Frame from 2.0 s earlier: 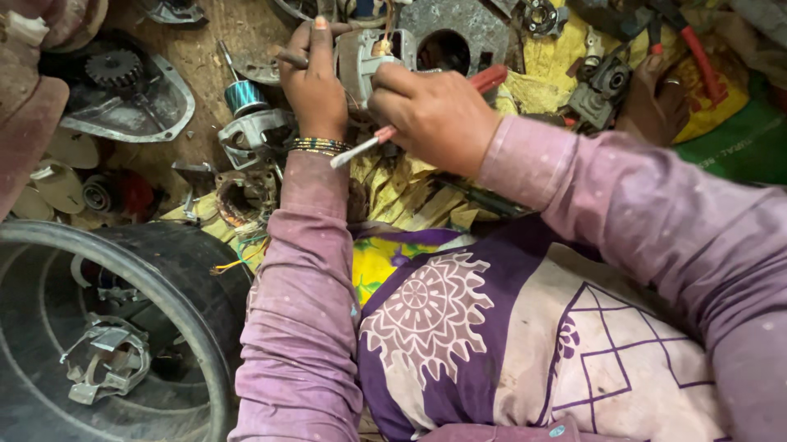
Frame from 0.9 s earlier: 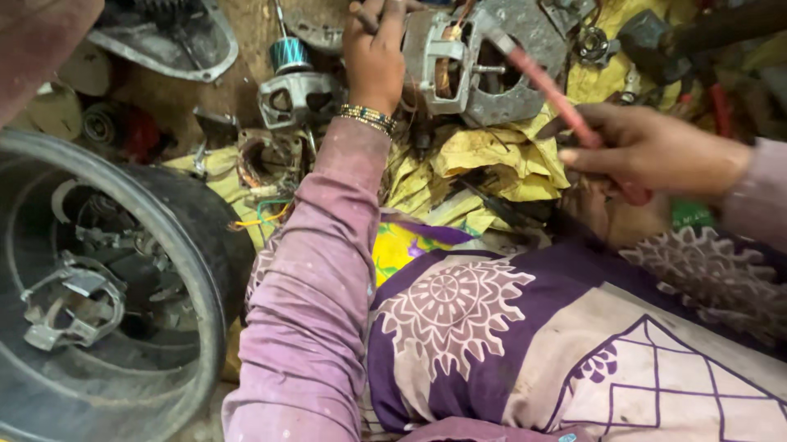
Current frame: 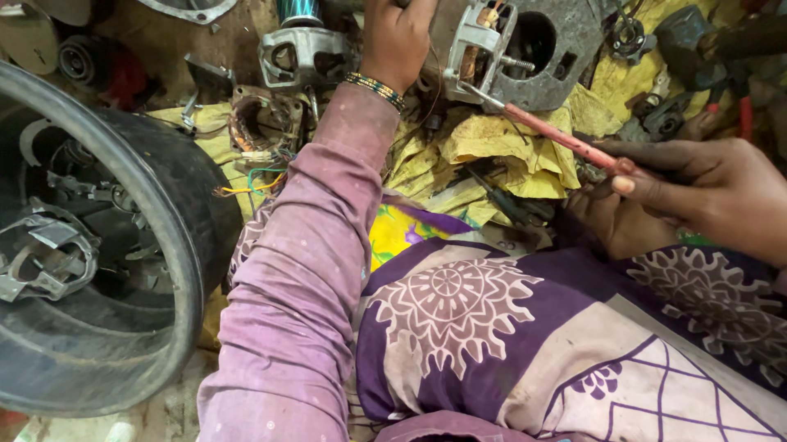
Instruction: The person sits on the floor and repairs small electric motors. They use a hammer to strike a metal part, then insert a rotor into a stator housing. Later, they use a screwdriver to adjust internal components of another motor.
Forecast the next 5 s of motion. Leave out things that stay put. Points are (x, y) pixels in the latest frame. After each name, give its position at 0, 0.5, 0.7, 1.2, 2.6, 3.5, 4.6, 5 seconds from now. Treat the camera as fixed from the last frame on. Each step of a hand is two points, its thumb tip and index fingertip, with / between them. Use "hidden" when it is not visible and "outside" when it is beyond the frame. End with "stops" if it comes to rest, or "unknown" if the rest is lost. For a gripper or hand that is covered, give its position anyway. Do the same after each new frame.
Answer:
long red-handled screwdriver: (583, 149) (587, 142) (587, 143) (593, 142) (597, 123) (598, 151) (604, 145) (605, 145)
right hand: (621, 186)/(615, 154) (634, 179)/(617, 151) (636, 175)/(614, 154) (635, 163)/(614, 167) (627, 152)/(621, 121) (631, 151)/(607, 150) (637, 145)/(612, 151) (639, 144)/(614, 151)

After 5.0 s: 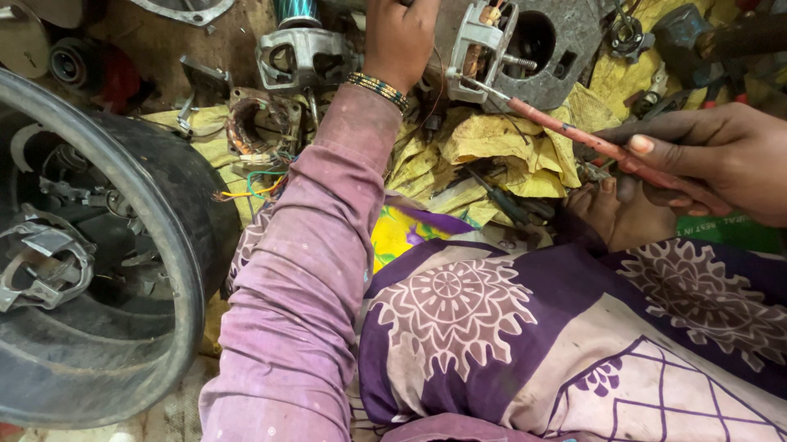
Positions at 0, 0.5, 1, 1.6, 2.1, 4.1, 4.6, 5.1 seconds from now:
long red-handled screwdriver: (598, 145) (598, 144) (581, 120) (575, 107) (569, 121) (592, 125) (581, 145) (587, 119)
electric motor with silver bracket and copper windings: (470, 43) (472, 45) (475, 46) (481, 39) (478, 39) hidden hidden (482, 26)
dark metal rod: hidden (408, 3) (410, 3) outside outside hidden hidden outside
left hand: outside/(428, 20) outside/(429, 7) outside/(430, 2) outside outside unknown
right hand: (632, 144)/(607, 150) (628, 152)/(607, 148) (600, 141)/(618, 124) (569, 126)/(576, 100) (577, 138)/(575, 132) (558, 107)/(573, 128) (530, 114)/(541, 138) (537, 95)/(560, 100)

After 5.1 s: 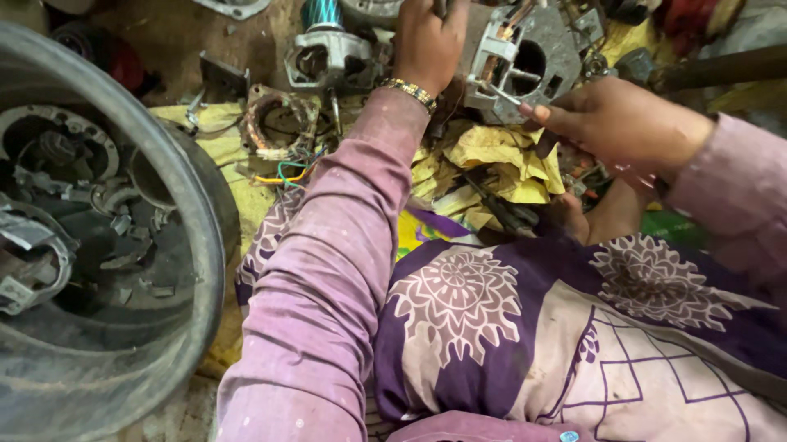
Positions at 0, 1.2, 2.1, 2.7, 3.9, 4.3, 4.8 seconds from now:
long red-handled screwdriver: (578, 139) (643, 121) (564, 148) (566, 155) (566, 141) (558, 171) (607, 147)
electric motor with silver bracket and copper windings: (489, 55) (486, 40) (469, 68) (465, 69) (445, 70) stops
dark metal rod: (440, 9) (430, 0) (427, 7) (422, 6) (395, 3) (400, 7) (397, 11)
left hand: outside outside/(451, 5) (472, 2)/(470, 14) outside/(468, 19) (431, 4)/(429, 15) (437, 1)/(431, 11) (427, 12)/(417, 18)
right hand: (538, 115)/(554, 122) (628, 160)/(633, 115) (593, 171)/(574, 139) (596, 185)/(586, 152) (590, 181)/(573, 131) (586, 189)/(565, 166) (674, 140)/(623, 137)

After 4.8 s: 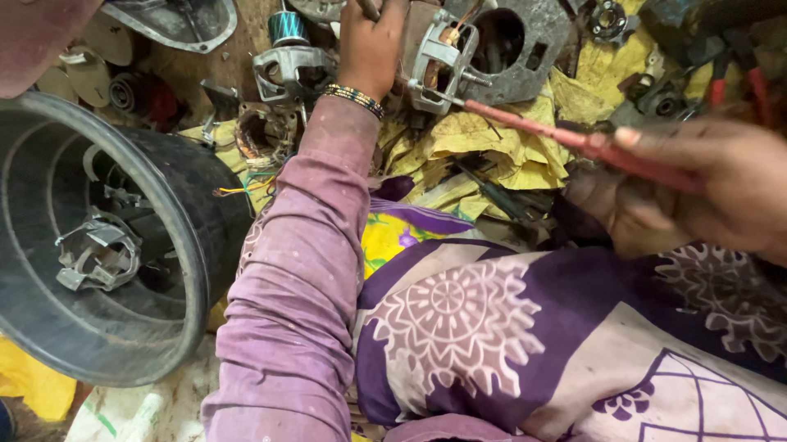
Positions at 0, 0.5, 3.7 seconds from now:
right hand: (646, 122)/(594, 120) (590, 152)/(582, 135) (630, 167)/(605, 121)

